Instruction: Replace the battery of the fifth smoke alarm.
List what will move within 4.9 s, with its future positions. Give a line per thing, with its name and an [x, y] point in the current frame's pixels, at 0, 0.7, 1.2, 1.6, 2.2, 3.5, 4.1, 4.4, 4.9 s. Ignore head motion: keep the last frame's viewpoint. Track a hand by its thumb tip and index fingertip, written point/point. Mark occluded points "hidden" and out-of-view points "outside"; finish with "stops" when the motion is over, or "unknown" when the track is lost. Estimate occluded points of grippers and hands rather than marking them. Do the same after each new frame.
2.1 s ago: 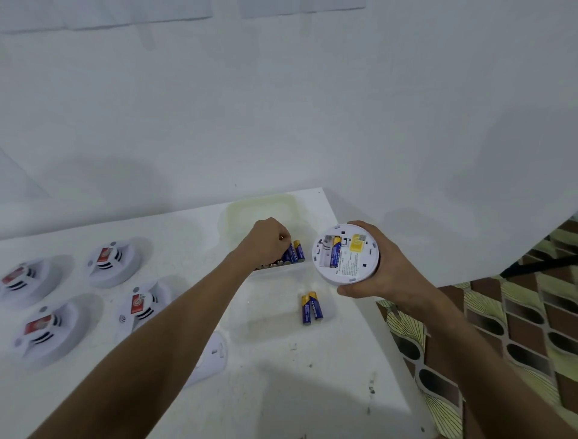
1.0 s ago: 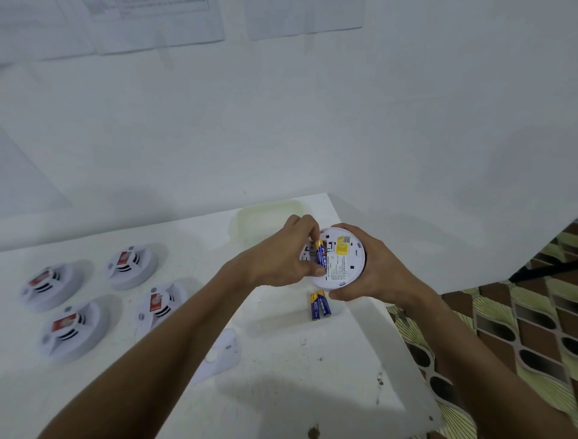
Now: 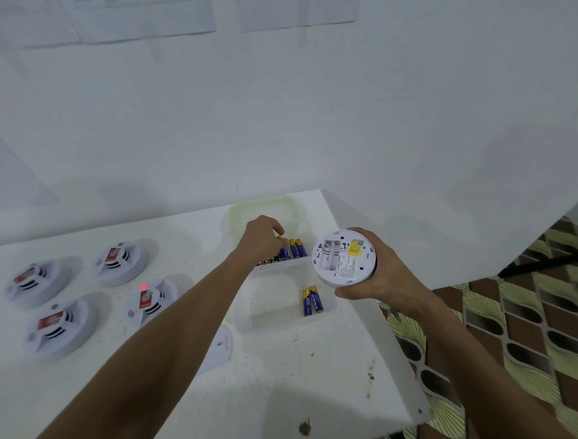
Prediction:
white round smoke alarm: [344, 258] [355, 268] [357, 280] [344, 273] [338, 270] [371, 281] [354, 273] [325, 270] [274, 267]
blue and yellow battery: [306, 302] [306, 302] [303, 296] [312, 251] [317, 267] [351, 278] [335, 271] [303, 271] [251, 270]
blue and yellow battery: [316, 300] [316, 300] [316, 300] [316, 300] [316, 300] [315, 297] [307, 257] [306, 250] [262, 267]
left hand: [287, 240]/[280, 234] [311, 288]/[304, 277] [306, 294]/[304, 284] [312, 250]/[310, 235] [317, 281]/[313, 276] [327, 302]/[314, 285] [307, 254]/[303, 248] [308, 243]/[303, 234] [270, 297]/[268, 248]
right hand: [336, 295]/[341, 237] [351, 306]/[352, 247] [353, 320]/[353, 259] [341, 315]/[339, 252] [332, 311]/[330, 247] [366, 322]/[366, 259] [351, 315]/[350, 253] [321, 308]/[318, 244] [280, 311]/[266, 245]

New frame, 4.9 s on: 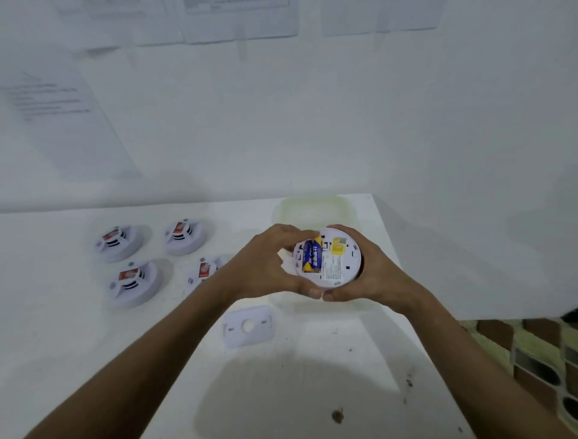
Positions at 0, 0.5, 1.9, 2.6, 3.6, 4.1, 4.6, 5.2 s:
white round smoke alarm: [328, 258] [289, 266] [303, 273] [317, 269] [295, 266] [289, 262] [281, 275] [264, 262]
blue and yellow battery: [308, 256] [269, 268] hidden hidden hidden hidden hidden hidden
blue and yellow battery: [317, 255] [280, 266] [284, 266] hidden hidden hidden hidden hidden
white mounting plate: [247, 326] [247, 326] [285, 266] [314, 265] [300, 259] hidden hidden hidden
left hand: [324, 284]/[324, 239] [277, 295]/[282, 254] [278, 297]/[270, 260] [316, 288]/[311, 244] [275, 283]/[273, 242] [277, 301]/[274, 237] [279, 306]/[271, 243] [261, 291]/[259, 235]
right hand: [328, 300]/[322, 236] [293, 308]/[282, 245] [307, 317]/[296, 248] [316, 313]/[308, 245] [293, 304]/[296, 240] [289, 298]/[285, 236] [290, 319]/[277, 246] [273, 297]/[263, 234]

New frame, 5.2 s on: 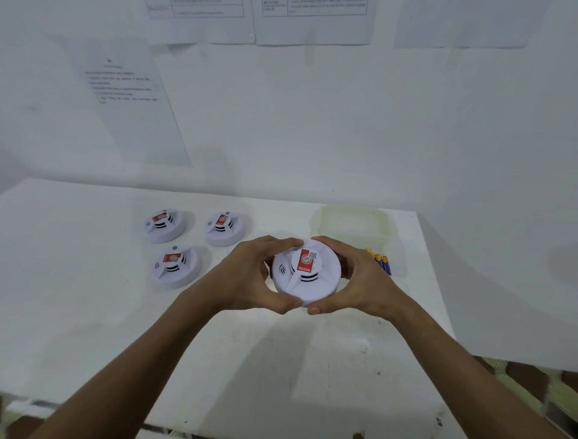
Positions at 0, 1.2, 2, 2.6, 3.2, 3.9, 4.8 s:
white round smoke alarm: [306, 271] [259, 245] [260, 241] [261, 237] [265, 233] [272, 220] [276, 229]
left hand: [302, 300]/[305, 243] [249, 269]/[259, 224] [249, 263]/[259, 220] [251, 263]/[261, 212] [256, 254]/[262, 207] [265, 241]/[269, 209] [273, 246]/[267, 221]
right hand: [310, 307]/[308, 243] [257, 277]/[260, 221] [256, 272]/[263, 216] [260, 269]/[266, 213] [262, 263]/[268, 207] [271, 244]/[276, 210] [277, 250]/[290, 224]

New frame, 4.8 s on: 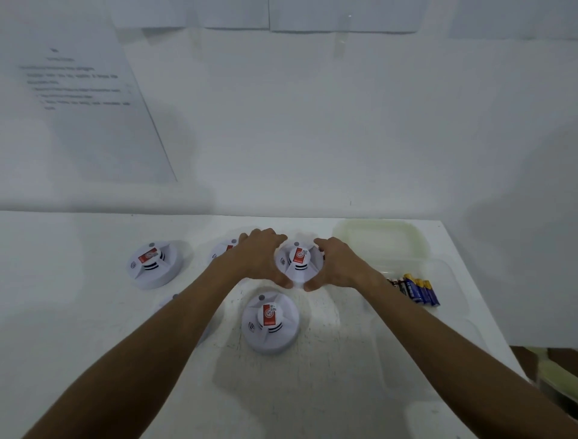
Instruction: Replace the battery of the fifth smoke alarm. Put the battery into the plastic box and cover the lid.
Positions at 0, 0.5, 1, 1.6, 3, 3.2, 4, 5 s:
translucent green-rimmed lid: [383, 241] [383, 241] [385, 238] [411, 211] [437, 380] [435, 379] [442, 380] [432, 370]
left hand: [301, 286]/[284, 250] [357, 237]/[345, 213] [364, 238]/[340, 217] [386, 208]/[359, 185] [414, 378]/[376, 336] [411, 378]/[377, 337] outside/[409, 327] [447, 433]/[409, 347]
right hand: [303, 287]/[311, 251] [399, 242]/[406, 211] [409, 253]/[413, 223] [445, 219]/[455, 188] [489, 397]/[494, 341] [487, 400]/[491, 345] outside/[464, 328] outside/[469, 326]

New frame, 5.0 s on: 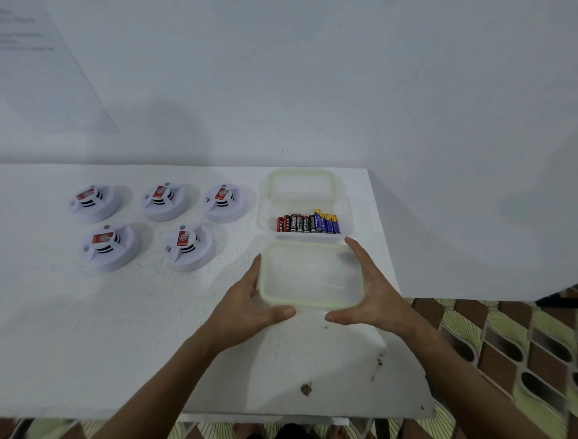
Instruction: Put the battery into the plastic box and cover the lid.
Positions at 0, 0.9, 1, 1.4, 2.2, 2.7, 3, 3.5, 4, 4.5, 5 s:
translucent green-rimmed lid: [302, 186] [302, 186] [302, 186] [302, 186] [307, 173] [315, 192] [314, 207] [317, 197] stops
left hand: [299, 309]/[283, 251] [281, 219]/[258, 184] [282, 190]/[265, 161] [282, 193]/[275, 165] [290, 201]/[283, 150] [287, 221]/[284, 156] [287, 234]/[283, 177] [293, 224]/[285, 175] [297, 223]/[293, 169] [300, 230]/[298, 170] [299, 229]/[302, 168]
right hand: [325, 318]/[343, 239] [346, 236]/[364, 189] [346, 202]/[358, 167] [336, 187]/[343, 164] [325, 176]/[339, 155] [344, 222]/[353, 169] [343, 234]/[351, 186] [336, 226]/[346, 181] [332, 227]/[333, 164] [327, 229]/[332, 173] [329, 230]/[334, 168]

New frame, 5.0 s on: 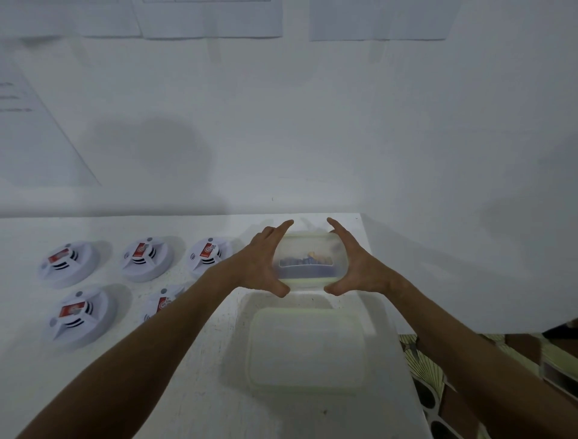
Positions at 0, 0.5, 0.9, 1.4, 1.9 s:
left hand: [291, 291]/[293, 223] [282, 266]/[260, 229] [283, 277]/[267, 232] [284, 280]/[269, 231] [293, 275]/[276, 231]
right hand: [324, 291]/[326, 222] [345, 251]/[344, 236] [330, 265]/[348, 227] [320, 266]/[347, 230] [319, 279]/[335, 232]

